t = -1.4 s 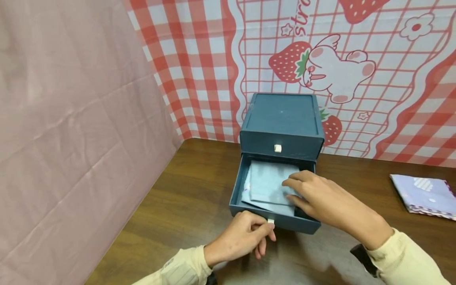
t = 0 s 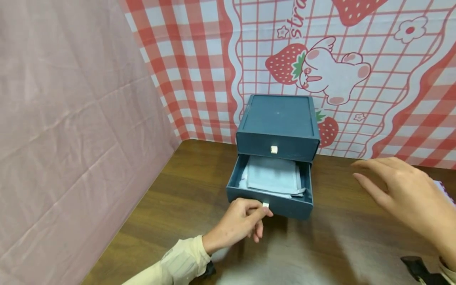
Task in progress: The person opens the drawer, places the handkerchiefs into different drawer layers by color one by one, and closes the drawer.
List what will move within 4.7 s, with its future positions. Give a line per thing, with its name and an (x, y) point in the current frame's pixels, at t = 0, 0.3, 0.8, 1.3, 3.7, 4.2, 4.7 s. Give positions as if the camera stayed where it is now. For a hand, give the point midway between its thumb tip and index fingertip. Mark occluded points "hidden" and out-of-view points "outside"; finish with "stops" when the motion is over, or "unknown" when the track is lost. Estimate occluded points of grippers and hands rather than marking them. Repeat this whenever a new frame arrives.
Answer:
teal middle drawer with white tab: (269, 194) (270, 190) (271, 184) (271, 176) (274, 167) stops
lavender handkerchief with checkered trim: (440, 192) (440, 192) (440, 192) (440, 192) hidden hidden (415, 201)
left hand: (275, 213) (276, 207) (276, 201) (278, 192) (276, 190) (273, 194) (273, 199)
right hand: (357, 173) (379, 166) (398, 163) (416, 170) unknown

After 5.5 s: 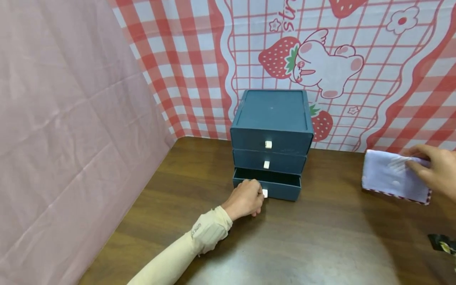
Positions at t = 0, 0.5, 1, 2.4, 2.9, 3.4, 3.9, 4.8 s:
teal bottom drawer with white tab: (267, 185) (267, 190) (267, 196) (265, 211) (264, 215) stops
lavender handkerchief with checkered trim: (395, 177) (387, 172) (384, 169) (329, 175) (284, 180) (263, 190) (251, 204) (262, 200)
left hand: (266, 200) (266, 207) (265, 219) (260, 246) stops
right hand: (407, 159) (402, 158) (401, 152) (354, 168) (310, 177) (280, 184) (267, 198) (273, 184)

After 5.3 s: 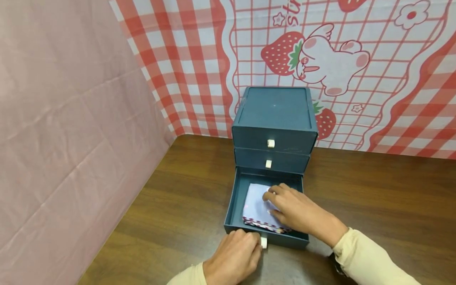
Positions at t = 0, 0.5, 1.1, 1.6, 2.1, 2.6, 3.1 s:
teal bottom drawer with white tab: (267, 216) (267, 216) (267, 212) (268, 204) (270, 198) (270, 191) (270, 181)
lavender handkerchief with checkered trim: (265, 207) (267, 203) (283, 192) (283, 192) (283, 192) (283, 192) hidden
left hand: (262, 248) (263, 248) (264, 243) (266, 232) (268, 219) (269, 206) (271, 189)
right hand: (272, 204) (273, 205) (292, 214) (323, 227) (358, 243) (375, 251) (383, 254)

